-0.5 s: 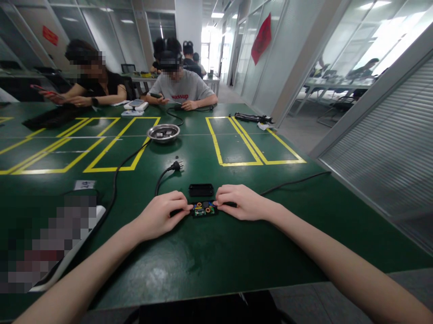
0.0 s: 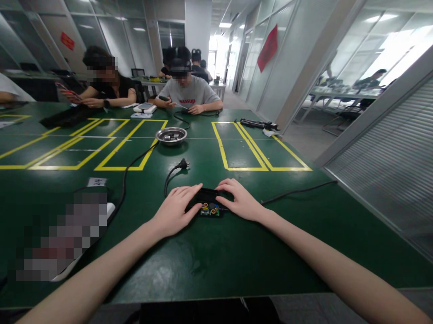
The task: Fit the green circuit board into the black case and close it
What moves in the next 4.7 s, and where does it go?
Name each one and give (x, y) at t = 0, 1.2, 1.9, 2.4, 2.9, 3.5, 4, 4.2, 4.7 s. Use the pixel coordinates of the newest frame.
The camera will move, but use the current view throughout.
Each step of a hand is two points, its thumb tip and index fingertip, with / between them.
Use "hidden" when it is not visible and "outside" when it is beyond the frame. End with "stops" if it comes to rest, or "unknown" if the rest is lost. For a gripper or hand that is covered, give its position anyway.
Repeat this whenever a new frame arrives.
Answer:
black case lid: (207, 194) (211, 208) (210, 209) (205, 203) (212, 208) (207, 207) (208, 206) (208, 201) (266, 150)
black case base: (211, 214) (211, 215) (209, 213) (205, 209) (211, 213) (206, 212) (208, 210) (208, 206) (264, 153)
left hand: (199, 204)/(204, 185) (200, 217)/(207, 210) (207, 213)/(210, 205) (209, 211)/(210, 204) (211, 215)/(211, 206) (209, 214)/(208, 203) (207, 212)/(205, 205) (207, 209)/(206, 205) (203, 212)/(209, 206)
right hand: (217, 198)/(215, 193) (221, 217)/(219, 211) (213, 215)/(207, 206) (214, 213)/(210, 212) (213, 216)/(212, 206) (215, 212)/(207, 202) (214, 216)/(206, 203) (215, 214)/(201, 207) (263, 155)/(264, 142)

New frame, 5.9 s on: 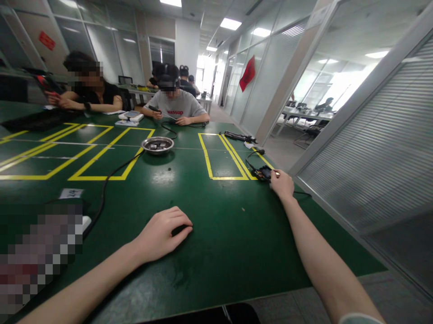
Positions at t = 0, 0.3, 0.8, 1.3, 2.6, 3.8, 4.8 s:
green circuit board with power cord: (265, 175) (264, 175) (263, 173) (260, 172) (195, 232) (192, 220) (193, 229)
black case lid: (266, 169) (264, 170) hidden hidden (192, 202) stops
black case base: (261, 177) (260, 178) (258, 173) (255, 173) (195, 239) stops
left hand: (190, 227)/(193, 231) (190, 228)/(193, 231) (190, 229)/(192, 232) (190, 229)/(193, 232) (190, 232)/(194, 224) (181, 220)/(180, 219) (182, 230)/(184, 232)
right hand: (270, 172)/(270, 171) (266, 173)/(270, 172) (258, 175)/(264, 176) (257, 176)/(259, 176) (200, 239)/(193, 229) (195, 230)/(191, 216) (211, 225)/(208, 228)

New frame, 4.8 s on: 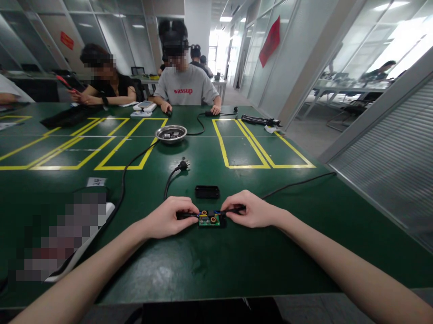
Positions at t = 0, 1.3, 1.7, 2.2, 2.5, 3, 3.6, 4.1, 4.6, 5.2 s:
green circuit board with power cord: (209, 218) (208, 202) (208, 204) (208, 204) (208, 204) hidden hidden hidden hidden hidden
black case lid: (208, 192) (208, 192) (208, 192) (208, 190) (209, 191) (209, 202) (211, 204) (205, 204) (211, 209) (204, 208)
black case base: (212, 223) (209, 207) (209, 208) (209, 208) (209, 208) (207, 208) (208, 209) (207, 211) (210, 214) (206, 212)
left hand: (198, 218)/(199, 220) (192, 203)/(196, 207) (189, 194)/(193, 192) (194, 193)/(195, 194) (195, 194)/(196, 197) (193, 205)/(196, 199) (205, 211)/(209, 199) (206, 206)/(205, 204) (204, 214)/(198, 212) (209, 216)/(208, 206)
right hand: (227, 215)/(224, 217) (218, 208)/(220, 204) (219, 190)/(216, 187) (216, 193)/(213, 184) (217, 194)/(213, 187) (218, 209)/(213, 202) (209, 212)/(208, 202) (214, 211)/(207, 201) (209, 220)/(204, 204) (211, 212)/(207, 204)

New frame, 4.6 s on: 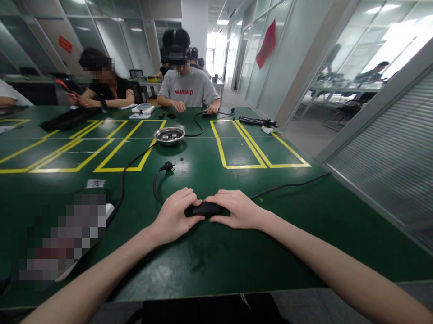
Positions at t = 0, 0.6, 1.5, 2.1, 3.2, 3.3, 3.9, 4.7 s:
black case lid: (208, 208) (204, 206) (209, 205) (213, 215) (277, 160) (278, 160) (283, 158) hidden
black case base: (208, 213) (204, 212) (209, 210) (212, 221) (276, 162) (277, 162) (279, 167) (277, 160)
left hand: (202, 214)/(196, 212) (207, 216)/(205, 206) (208, 214)/(207, 202) (208, 220)/(210, 209) (202, 209)/(206, 204) (202, 209)/(206, 205) (203, 211)/(207, 208) (204, 213)/(207, 211)
right hand: (207, 220)/(202, 204) (209, 212)/(205, 204) (209, 216)/(208, 202) (215, 223)/(215, 215) (272, 163)/(275, 159) (274, 163)/(278, 159) (291, 157)/(288, 156) (273, 162)/(280, 161)

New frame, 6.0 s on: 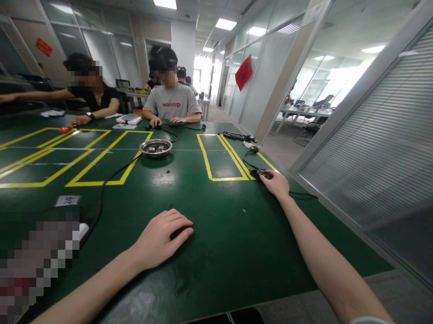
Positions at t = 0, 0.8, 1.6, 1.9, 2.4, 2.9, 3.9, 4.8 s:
green circuit board with power cord: (267, 175) (195, 238) (191, 228) (193, 229) (193, 225) (196, 222) (197, 232) (196, 229)
black case lid: hidden (192, 222) (195, 213) (196, 205) (192, 206) stops
black case base: (256, 175) (256, 175) (256, 175) (256, 175) (256, 175) (256, 175) (256, 175) (195, 239)
left hand: (191, 228)/(194, 229) (192, 241)/(187, 238) (184, 234)/(186, 226) (185, 233)/(187, 225) (187, 227)/(188, 221) (186, 224)/(186, 223) (185, 231)/(187, 233) (183, 228)/(186, 233)
right hand: (259, 175)/(261, 173) (197, 253)/(188, 239) (197, 244)/(194, 222) (199, 245)/(195, 216) (197, 235)/(191, 218) (206, 222)/(202, 216) (212, 229)/(207, 232) (210, 231)/(211, 237)

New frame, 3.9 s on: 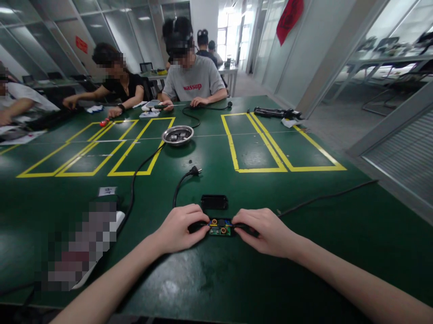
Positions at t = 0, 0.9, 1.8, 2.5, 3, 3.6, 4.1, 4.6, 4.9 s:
black case lid: (214, 202) (214, 202) (217, 205) (220, 207) (220, 208) (220, 222) (222, 225) (220, 225) (217, 222)
left hand: (207, 226)/(210, 228) (205, 222)/(209, 227) (206, 233)/(208, 208) (207, 233)/(215, 196) (207, 232)/(215, 201) (210, 229)/(210, 219) (212, 232)/(215, 221) (214, 233)/(216, 224) (216, 230)/(220, 216)
right hand: (236, 228)/(231, 228) (235, 229)/(236, 234) (228, 219)/(220, 213) (233, 212)/(226, 207) (233, 211)/(222, 202) (231, 228)/(224, 222) (229, 230)/(224, 224) (229, 232)/(225, 228) (231, 232)/(222, 235)

